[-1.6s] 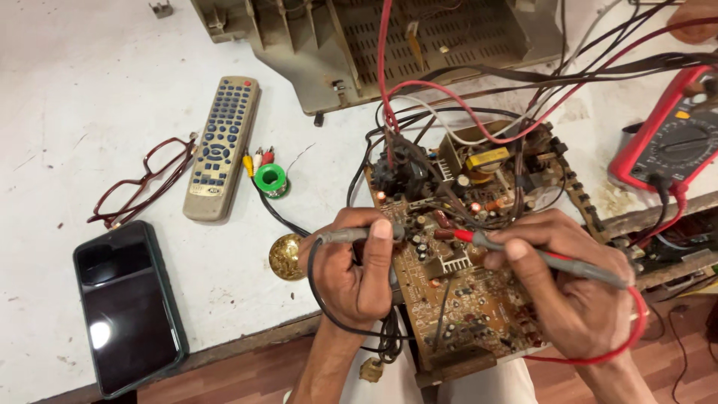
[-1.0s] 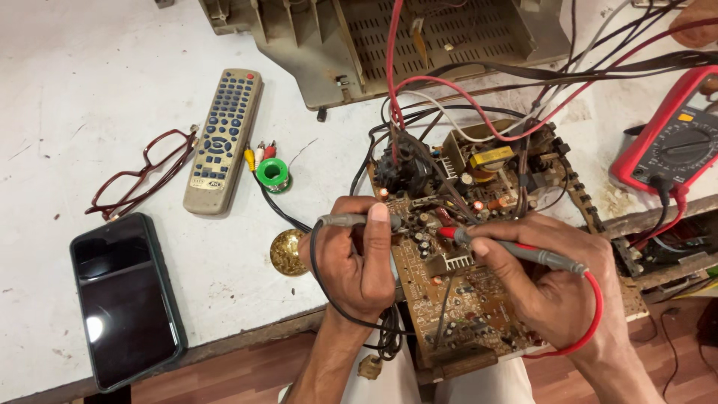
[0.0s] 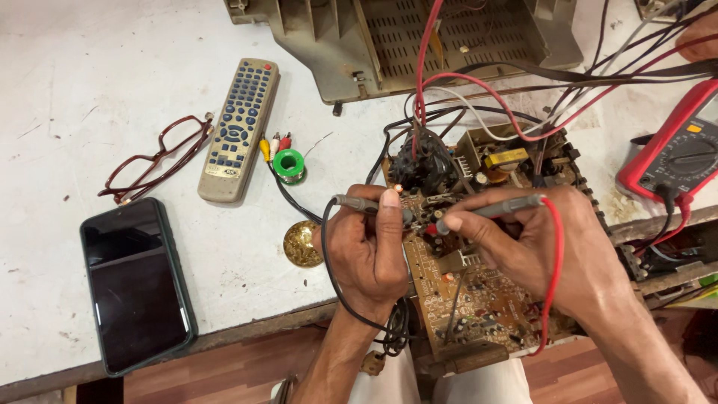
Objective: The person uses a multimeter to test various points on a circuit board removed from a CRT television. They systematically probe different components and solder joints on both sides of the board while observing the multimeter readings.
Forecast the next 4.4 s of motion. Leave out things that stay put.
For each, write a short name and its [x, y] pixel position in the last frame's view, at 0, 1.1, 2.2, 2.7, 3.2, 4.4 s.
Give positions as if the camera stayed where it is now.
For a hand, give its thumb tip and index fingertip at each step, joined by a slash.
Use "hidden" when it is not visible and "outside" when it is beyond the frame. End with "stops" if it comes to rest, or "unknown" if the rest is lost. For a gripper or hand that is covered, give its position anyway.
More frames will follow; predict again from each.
gray multimeter probe with black lead: [372, 208] [362, 207] [370, 212] [389, 221] [386, 245] [396, 293]
red-tipped multimeter probe with red lead: [485, 213] [479, 193] [614, 316] [467, 372] [563, 399] [662, 403]
brown TV main circuit board: [507, 236] [507, 236] [507, 236] [519, 246] [522, 263] [542, 221]
left hand: [386, 192]/[394, 208] [378, 191]/[390, 206] [386, 195]/[394, 202] [409, 205]/[415, 213] [396, 223]/[409, 241] [431, 297]/[421, 259]
right hand: [448, 215]/[462, 208] [449, 193]/[460, 198] [596, 322]/[600, 303] [429, 390]/[459, 384] outside [612, 364]/[615, 372]

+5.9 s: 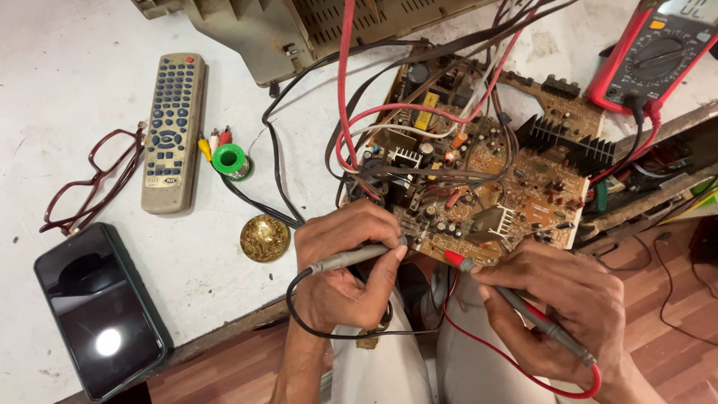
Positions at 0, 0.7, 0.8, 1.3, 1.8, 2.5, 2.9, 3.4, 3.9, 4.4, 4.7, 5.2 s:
gray multimeter probe with black lead: [359, 256] [366, 253] [373, 255] [393, 260] [403, 267] [405, 267] [404, 267] [406, 262] [406, 262] [401, 259] [388, 253] [390, 253]
red-tipped multimeter probe with red lead: [521, 305] [543, 314] [548, 314] [553, 316] [538, 313] [537, 308] [534, 314] [588, 325] [648, 313] [618, 318] [593, 314] [594, 314]
left hand: [398, 246]/[387, 246] [413, 242]/[400, 240] [418, 247]/[406, 246] [430, 257]/[426, 249] [429, 266]/[435, 257] [435, 265]/[438, 258] [435, 266]/[440, 257] [440, 264]/[440, 254] [446, 263]/[445, 248] [444, 258]/[438, 246] [442, 253]/[426, 244] [444, 250]/[428, 242]
right hand: [486, 281]/[481, 263] [523, 294]/[512, 277] [524, 291]/[517, 278] [533, 297]/[522, 281] [519, 291]/[517, 280] [513, 282]/[519, 280] [514, 287]/[516, 281] [564, 297]/[557, 288] [609, 289]/[602, 280] [579, 298]/[574, 286] [559, 293]/[558, 286] [566, 292]/[558, 283]

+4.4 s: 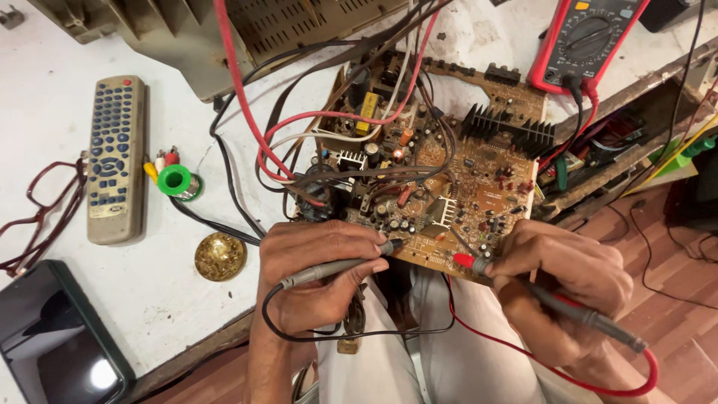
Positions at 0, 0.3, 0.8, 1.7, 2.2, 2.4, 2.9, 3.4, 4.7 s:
gray multimeter probe with black lead: [339, 266] [323, 262] [325, 262] [331, 241] stops
red-tipped multimeter probe with red lead: [550, 299] [528, 297] [530, 297] [504, 179] [478, 167] [476, 167] [466, 165] [463, 164] [461, 161]
left hand: [383, 259]/[374, 248] [378, 254]/[361, 248] [380, 251]/[362, 246] [374, 236]/[354, 210] stops
right hand: [515, 283]/[508, 272] [498, 280]/[494, 273] [504, 278]/[494, 270] [455, 184]/[465, 183] [427, 179]/[438, 179] [426, 179]/[437, 184] [419, 176]/[431, 186] [414, 175]/[428, 185] [411, 174]/[425, 183]

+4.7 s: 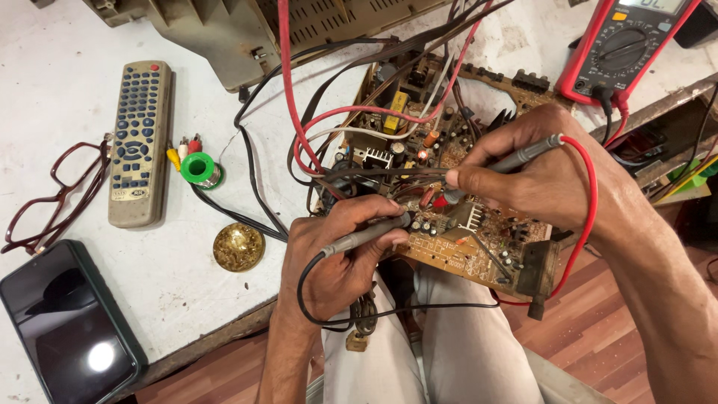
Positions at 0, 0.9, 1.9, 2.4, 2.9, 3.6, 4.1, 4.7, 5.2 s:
gray multimeter probe with black lead: [366, 235] [389, 241] [405, 229] [461, 189] [445, 183] [445, 181] [446, 181] [463, 187] [461, 192]
red-tipped multimeter probe with red lead: [500, 166] [581, 177] [595, 188] [595, 192] [564, 194] [571, 192] [570, 191] [565, 192] [608, 192]
left hand: [404, 235]/[390, 206] [429, 231]/[408, 218] [438, 218]/[427, 198] [497, 200]/[480, 175] [476, 183]/[464, 157] [481, 186]/[464, 164] [484, 188]/[469, 166] [496, 201]/[476, 185] [500, 208]/[481, 185]
right hand: [448, 175]/[460, 186] [551, 180]/[540, 164] [580, 164]/[547, 173] [577, 163]/[545, 191] [538, 173]/[522, 188] [546, 169]/[529, 194] [547, 168]/[529, 191] [541, 169]/[526, 199] [595, 164]/[555, 189]

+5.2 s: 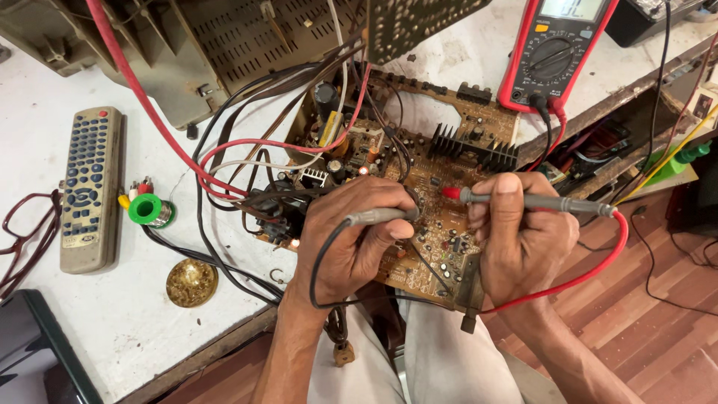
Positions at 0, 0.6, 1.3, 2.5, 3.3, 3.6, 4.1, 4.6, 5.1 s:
gray multimeter probe with black lead: [383, 215] [401, 247] [406, 248] [412, 242] [419, 238] [422, 243] stops
red-tipped multimeter probe with red lead: [527, 202] [531, 192] [521, 214] [529, 224] [506, 222] stops
left hand: [416, 229]/[405, 207] [440, 261]/[421, 230] [438, 270]/[422, 245] [437, 267]/[427, 247] [439, 267]/[433, 246] [438, 271]/[435, 255] stops
right hand: [510, 177]/[483, 202] [518, 171]/[491, 217] [494, 194]/[485, 234] [490, 217]/[497, 247] [472, 218]/[508, 250] [471, 218]/[513, 251] [468, 219]/[512, 252] [470, 218]/[503, 249] [471, 218]/[502, 247]

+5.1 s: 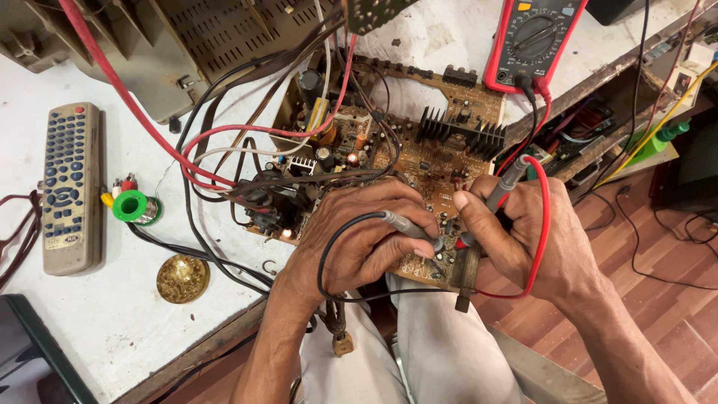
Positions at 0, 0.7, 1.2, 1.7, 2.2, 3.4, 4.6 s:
gray multimeter probe with black lead: [412, 229] [416, 229] [416, 234] [413, 225] [415, 223] [419, 231] [421, 242]
red-tipped multimeter probe with red lead: [494, 199] [482, 209] [479, 215] [488, 199] [502, 198] [496, 186] [487, 195]
right hand: [458, 198]/[489, 226] [458, 207]/[494, 230] [462, 229]/[469, 221] [459, 204]/[489, 229] [470, 195]/[492, 225] [466, 183]/[480, 218] [461, 189]/[489, 224]

